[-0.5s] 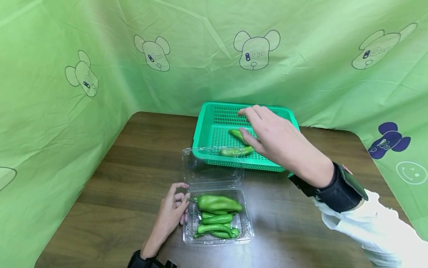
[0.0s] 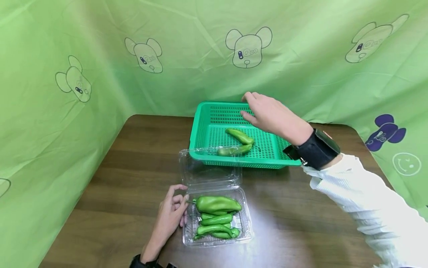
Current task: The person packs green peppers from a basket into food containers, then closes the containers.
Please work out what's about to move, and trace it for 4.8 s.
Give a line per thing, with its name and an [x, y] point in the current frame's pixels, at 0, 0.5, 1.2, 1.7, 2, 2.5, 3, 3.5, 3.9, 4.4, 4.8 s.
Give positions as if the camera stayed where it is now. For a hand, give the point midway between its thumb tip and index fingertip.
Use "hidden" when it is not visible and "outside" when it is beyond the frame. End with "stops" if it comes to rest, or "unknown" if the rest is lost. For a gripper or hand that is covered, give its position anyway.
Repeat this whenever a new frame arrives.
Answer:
long green pepper: [240, 136] [240, 136] [240, 136] [235, 137] [234, 136] [234, 136] [238, 132] [240, 128] [244, 127] [247, 128] [246, 133]
right hand: [248, 108] [245, 113] [244, 125] [244, 135] [243, 135] [243, 132] [246, 127] [249, 125] [256, 126] [258, 127] [258, 132]

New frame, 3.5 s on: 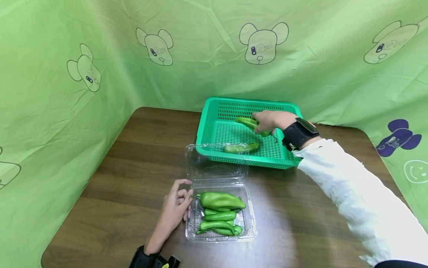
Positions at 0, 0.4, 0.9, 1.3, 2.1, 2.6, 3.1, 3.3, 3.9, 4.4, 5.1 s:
long green pepper: [252, 124] [258, 123] [261, 123] [262, 128] [243, 165] [226, 192] [212, 215] [211, 220] [210, 224] stops
right hand: [258, 123] [265, 125] [268, 125] [269, 131] [252, 168] [237, 195] [224, 219] [223, 225] [223, 229] [224, 229] [227, 230]

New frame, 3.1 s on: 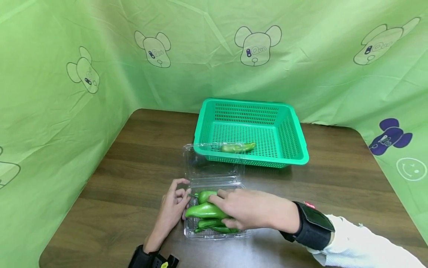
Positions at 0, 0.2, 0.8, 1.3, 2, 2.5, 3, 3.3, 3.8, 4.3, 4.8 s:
long green pepper: [210, 211] [209, 217] [208, 222] [209, 223] [210, 223] [210, 225] [212, 225] stops
right hand: [221, 216] [221, 222] [221, 226] [222, 226] [225, 226] [226, 228] [226, 230] [224, 227] [226, 206] [238, 165] [255, 126]

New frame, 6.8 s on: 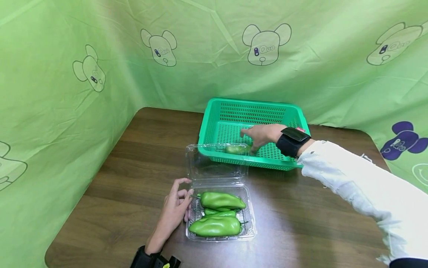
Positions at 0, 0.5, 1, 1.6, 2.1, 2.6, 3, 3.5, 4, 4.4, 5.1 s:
green pepper with curved stem: [239, 150] [238, 149] [237, 149] [241, 142] [244, 139] [251, 131] [258, 123] [261, 138] [253, 156] [241, 174] [228, 200]
right hand: [250, 146] [247, 147] [246, 146] [247, 145] [251, 141] [257, 134] [262, 127] [263, 142] [255, 160] [244, 177] [235, 206]

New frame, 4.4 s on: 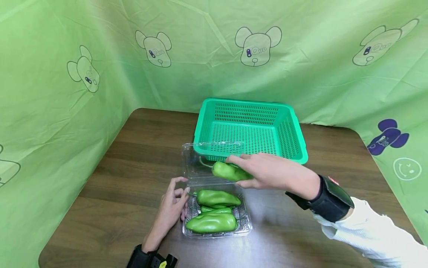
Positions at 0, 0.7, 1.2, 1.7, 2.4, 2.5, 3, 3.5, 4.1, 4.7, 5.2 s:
green pepper with curved stem: [231, 172] [219, 198] [217, 204] [218, 205] [216, 206] [217, 206] [213, 207] [212, 207] [217, 207] stops
right hand: [236, 176] [227, 203] [224, 209] [225, 210] [222, 209] [221, 209] [217, 210] [215, 210] [218, 206] [246, 144] [249, 146]

